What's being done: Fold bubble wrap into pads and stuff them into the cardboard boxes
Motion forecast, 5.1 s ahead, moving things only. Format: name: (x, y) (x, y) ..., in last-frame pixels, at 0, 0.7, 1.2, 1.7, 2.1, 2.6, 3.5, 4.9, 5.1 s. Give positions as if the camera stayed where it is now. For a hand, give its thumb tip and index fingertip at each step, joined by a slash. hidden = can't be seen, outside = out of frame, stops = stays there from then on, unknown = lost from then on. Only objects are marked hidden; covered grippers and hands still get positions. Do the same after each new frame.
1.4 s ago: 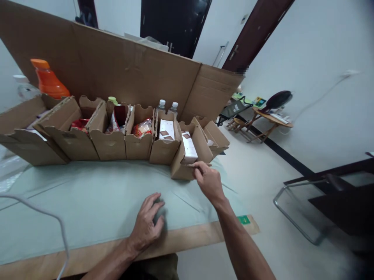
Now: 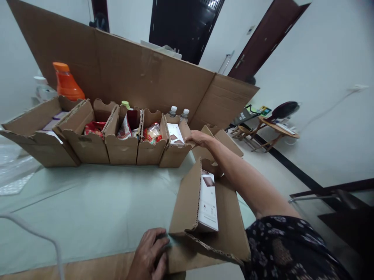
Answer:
cardboard box holding a white carton: (207, 212) (209, 208) (193, 199) (164, 172) stops
cardboard box holding a white carton: (176, 142) (177, 135) stops
clear bubble wrap strip: hidden hidden hidden outside outside outside (64, 232) (91, 238) (82, 244)
left hand: (160, 250)/(170, 241) (185, 271)/(193, 251) (159, 233)/(153, 204) (123, 196)/(119, 175) (9, 172)/(3, 163) (4, 148)/(8, 144) (101, 221)/(103, 223) (77, 192)/(71, 171) outside/(71, 240)
right hand: (179, 139)/(182, 138) (232, 172)/(216, 179) (207, 212)/(206, 204) (180, 203)/(183, 190) (180, 215)/(179, 208) (180, 214)/(179, 209) (138, 260)/(147, 216) outside/(100, 273) (112, 263)/(104, 260)

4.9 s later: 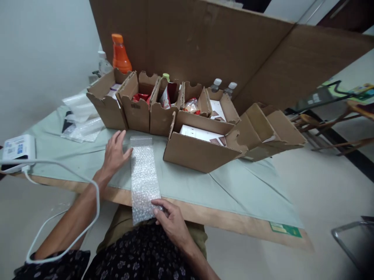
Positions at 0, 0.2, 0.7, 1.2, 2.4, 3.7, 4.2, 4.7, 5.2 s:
clear bubble wrap strip: (144, 179) (142, 178) (140, 162) (140, 167) (139, 169) (163, 200) (215, 118) (180, 123) (179, 131)
left hand: (131, 149)/(127, 133) (121, 201)/(132, 176) (129, 172)/(129, 160) (131, 188)/(134, 176) (133, 177)/(134, 169) (155, 203)/(157, 177) (153, 180)/(156, 170) (155, 183)/(160, 176) (155, 183)/(160, 177)
right hand: (153, 209)/(148, 203) (160, 198)/(152, 196) (156, 183)/(152, 172) (148, 185)/(142, 183) (147, 182)/(142, 175) (159, 208)/(157, 187) (225, 114)/(224, 110) (179, 122)/(178, 118) (177, 124)/(181, 126)

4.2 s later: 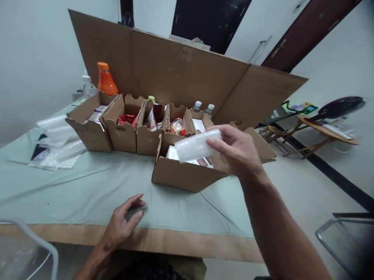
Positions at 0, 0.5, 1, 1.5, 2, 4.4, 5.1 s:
cardboard box holding a white carton: (187, 167) (187, 167) (187, 167) (187, 167) (187, 162) (228, 166) (225, 147)
clear bubble wrap strip: (196, 145) (165, 147) (165, 153) (165, 151) (165, 151) hidden hidden
left hand: (139, 210)/(142, 196) (142, 213)/(147, 204) (142, 213)/(146, 205) (150, 191)/(146, 172) (169, 174)/(160, 155) (235, 231)/(237, 199) (233, 194)/(232, 172)
right hand: (205, 141)/(204, 137) (164, 146)/(163, 141) (162, 146)/(166, 147) (228, 168)/(224, 164) (208, 178)/(214, 166) (246, 173)/(235, 172) (248, 176)/(234, 174)

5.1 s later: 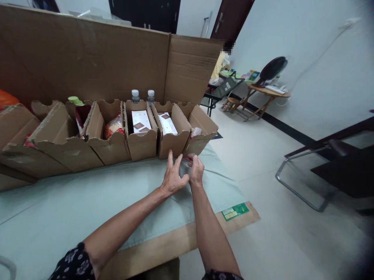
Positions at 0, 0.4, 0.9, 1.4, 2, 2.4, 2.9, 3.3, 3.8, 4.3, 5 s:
cardboard box holding a white carton: (141, 131) (141, 131) (138, 154) (175, 211) (85, 170) (96, 164) (89, 166) stops
clear bubble wrap strip: outside outside outside outside outside outside outside outside outside outside (96, 236)
left hand: (186, 176)/(183, 155) (117, 216)/(121, 201) (95, 232)/(99, 217) (133, 217)/(126, 184) (73, 197)/(59, 180) (78, 201)/(71, 182) (30, 239)/(36, 221) (19, 253)/(23, 236) (19, 250)/(13, 233) outside/(7, 239) (43, 236)/(48, 223)
right hand: (196, 154)/(187, 155) (159, 153)/(158, 139) (153, 172)/(146, 171) (220, 243)/(232, 209) (129, 183)/(136, 161) (131, 182)/(135, 175) (71, 220)/(61, 221) outside outside (44, 268)/outside (137, 234)/(128, 250)

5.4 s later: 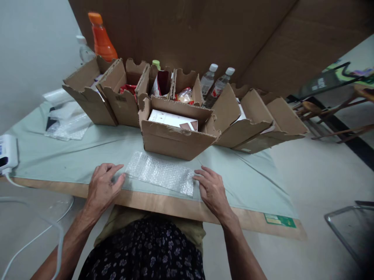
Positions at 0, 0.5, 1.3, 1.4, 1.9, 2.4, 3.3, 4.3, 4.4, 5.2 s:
clear bubble wrap strip: (161, 173) (161, 172) (137, 176) (132, 177) (125, 166) (125, 163) (127, 173) (132, 181) (133, 181) (152, 176)
left hand: (124, 172)/(125, 166) (144, 174)/(147, 168) (114, 156)/(111, 144) (114, 154)/(108, 139) (118, 189)/(123, 178) (119, 179)/(115, 164) (121, 187)/(123, 176) (126, 181)/(129, 172) (126, 182)/(130, 170) (133, 173)/(140, 164)
right hand: (201, 181)/(190, 178) (183, 186)/(181, 175) (161, 193)/(158, 174) (150, 194)/(144, 178) (143, 177)/(139, 172) (138, 181)/(130, 178) (134, 182)/(128, 178) (141, 178)/(141, 179) (144, 179)/(144, 181) (167, 177)/(162, 169)

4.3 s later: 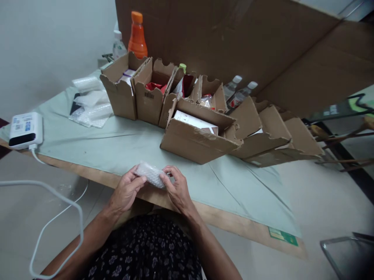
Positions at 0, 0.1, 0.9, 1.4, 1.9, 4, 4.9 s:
cardboard box holding a white carton: (199, 132) (199, 132) (199, 132) (199, 132) (199, 132) (233, 170) (279, 173)
clear bubble wrap strip: (150, 175) (152, 175) (174, 173) (232, 134) (226, 133) (226, 133) (225, 200)
left hand: (147, 175)/(148, 166) (148, 175)/(149, 165) (155, 168)/(160, 161) (160, 177)/(162, 173) (160, 174)/(160, 168) (202, 193)/(202, 171) (242, 213)/(288, 191)
right hand: (161, 174)/(159, 174) (164, 175)/(163, 177) (193, 176)/(188, 168) (243, 127)/(237, 128) (253, 131)/(243, 130) (240, 222)/(250, 203) (247, 211)/(268, 232)

